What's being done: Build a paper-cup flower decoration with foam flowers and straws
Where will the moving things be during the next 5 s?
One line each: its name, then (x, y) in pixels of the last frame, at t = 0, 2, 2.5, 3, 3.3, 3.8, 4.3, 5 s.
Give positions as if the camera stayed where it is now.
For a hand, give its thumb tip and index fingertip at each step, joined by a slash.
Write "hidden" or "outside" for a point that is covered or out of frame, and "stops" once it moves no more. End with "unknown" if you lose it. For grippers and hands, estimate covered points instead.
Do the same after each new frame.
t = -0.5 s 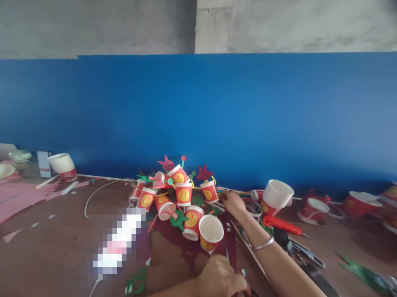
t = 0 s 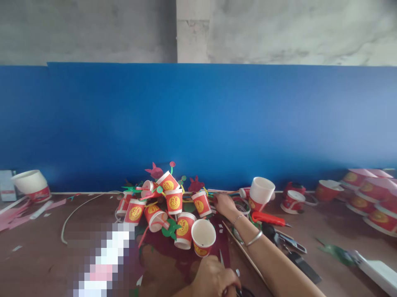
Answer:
green straw: hidden hidden (204, 184) (210, 173) (225, 212) (199, 198) (188, 207) (193, 210)
right hand: (213, 200)/(213, 197) (208, 195)/(208, 191) (211, 188)/(212, 186) (219, 185)/(215, 189) (218, 211)/(214, 214) (228, 194)/(223, 198) (216, 193)/(214, 195) (207, 211)/(195, 214)

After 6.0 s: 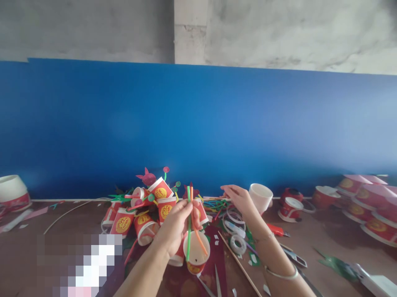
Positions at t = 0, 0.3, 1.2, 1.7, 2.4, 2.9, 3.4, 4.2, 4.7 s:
green straw: (189, 224) (187, 222) (186, 220) (186, 221) (192, 223) (195, 225) (195, 226) (199, 235) (198, 240)
orange straw: (194, 225) (193, 222) (190, 220) (191, 220) (194, 216) (195, 216) (194, 216) (202, 226) (202, 232)
yellow straw: hidden hidden hidden (214, 193) (196, 216) (195, 214) (207, 213) (204, 220) (202, 224)
left hand: (197, 202)/(199, 206) (193, 200)/(195, 202) (190, 199)/(193, 199) (191, 200)/(193, 201) (199, 203)/(202, 202) (199, 202)/(201, 203) (196, 198)/(202, 206) (205, 207)/(206, 213) (213, 210)/(211, 219)
right hand: (224, 187)/(218, 190) (217, 202)/(215, 205) (213, 208)/(213, 207) (213, 195)/(213, 199) (200, 220)/(201, 226) (200, 223)/(205, 228) (207, 208)/(205, 209) (202, 207)/(205, 216) (206, 201)/(198, 206)

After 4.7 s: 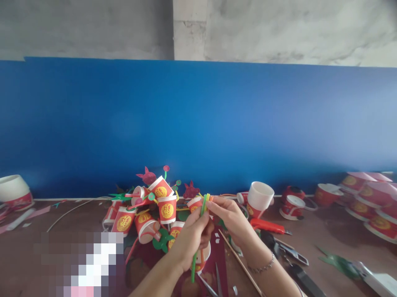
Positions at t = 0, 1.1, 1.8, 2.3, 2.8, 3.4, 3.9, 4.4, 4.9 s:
green straw: (198, 239) (198, 244) (195, 242) (189, 238) (185, 233) (184, 230) (182, 229) (174, 222) (176, 223)
orange straw: (202, 231) (203, 236) (198, 237) (193, 230) (189, 226) (188, 224) (186, 223) (178, 216) (181, 218)
yellow straw: (202, 223) (202, 229) (198, 229) (193, 226) (188, 224) (186, 222) (185, 221) (176, 214) (179, 216)
left hand: (213, 209)/(211, 218) (214, 214)/(214, 222) (212, 210)/(210, 223) (207, 206)/(203, 216) (201, 201)/(198, 212) (199, 198)/(196, 209) (197, 197)/(193, 207) (186, 191)/(186, 200) (190, 193)/(189, 202)
right hand: (207, 200)/(199, 204) (207, 199)/(203, 199) (209, 196)/(200, 194) (224, 199)/(219, 202) (234, 216)/(231, 220) (237, 216)/(238, 216) (225, 216)/(224, 219) (225, 222)/(224, 216) (231, 234)/(235, 235)

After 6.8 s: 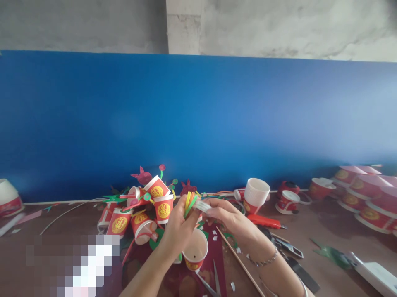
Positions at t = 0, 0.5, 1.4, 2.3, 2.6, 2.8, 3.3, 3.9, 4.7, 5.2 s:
green straw: (185, 226) (180, 229) (183, 238) (180, 240) (181, 237) (179, 240) (181, 238) (180, 238) (178, 239) (178, 241)
orange straw: (186, 219) (183, 224) (188, 234) (185, 237) (185, 233) (186, 236) (186, 234) (185, 234) (185, 236) (183, 237)
yellow straw: (185, 216) (183, 216) (187, 223) (186, 224) (185, 224) (185, 225) (186, 224) (185, 225) hidden hidden
small roll of tape: (203, 208) (205, 212) (207, 212) (206, 216) (206, 214) (206, 215) (206, 215) (205, 217) (204, 217) (207, 221)
left hand: (202, 205)/(201, 201) (201, 210)/(201, 204) (205, 216)/(200, 213) (205, 217)/(196, 220) (205, 216)/(198, 217) (203, 217)/(195, 219) (203, 217)/(195, 218) (204, 216)/(195, 219) (201, 216)/(192, 221) (204, 222)/(195, 222)
right hand: (206, 209)/(201, 212) (206, 213)/(210, 224) (214, 202)/(209, 214) (208, 218)/(207, 219) (206, 220)/(207, 216) (208, 218)/(207, 220) (209, 218)/(207, 217) (206, 221)/(208, 222) (214, 220)/(205, 222) (214, 227)/(208, 229)

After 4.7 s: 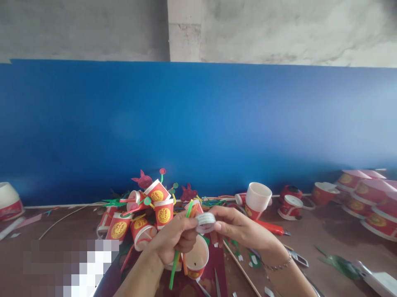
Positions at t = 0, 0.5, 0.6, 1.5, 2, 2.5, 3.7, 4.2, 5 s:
small roll of tape: (205, 223) (207, 227) (207, 229) (207, 229) (206, 228) (207, 230) (207, 231) (207, 229) (209, 233)
left hand: (202, 221)/(192, 226) (204, 228)/(195, 227) (204, 230)/(197, 227) (205, 231)/(202, 225) (203, 230)/(197, 229) (206, 229)/(202, 227) (203, 231)/(198, 227) (205, 226)/(199, 228) (207, 231)/(200, 231)
right hand: (214, 226)/(206, 228) (215, 233)/(209, 235) (213, 236)/(210, 237) (206, 235)/(211, 238) (209, 236)/(211, 238) (206, 236)/(210, 237) (209, 236)/(213, 239) (206, 236)/(209, 239) (207, 238)/(217, 242)

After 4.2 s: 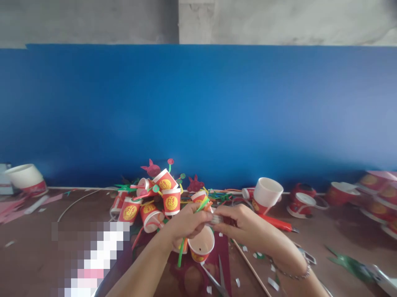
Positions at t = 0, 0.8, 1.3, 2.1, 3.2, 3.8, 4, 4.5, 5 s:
left hand: (213, 217)/(207, 218) (215, 221)/(208, 221) (212, 222)/(207, 216) (212, 222)/(205, 219) (211, 224)/(206, 221) (214, 220)/(205, 221) (212, 221)/(204, 222) (213, 220)/(204, 221) (214, 225)/(207, 219)
right hand: (214, 225)/(216, 228) (215, 227)/(224, 233) (219, 223)/(215, 223) (219, 228)/(217, 228) (218, 231)/(222, 233) (219, 229)/(218, 231) (219, 231)/(219, 233) (218, 229)/(217, 231) (220, 227)/(219, 229)

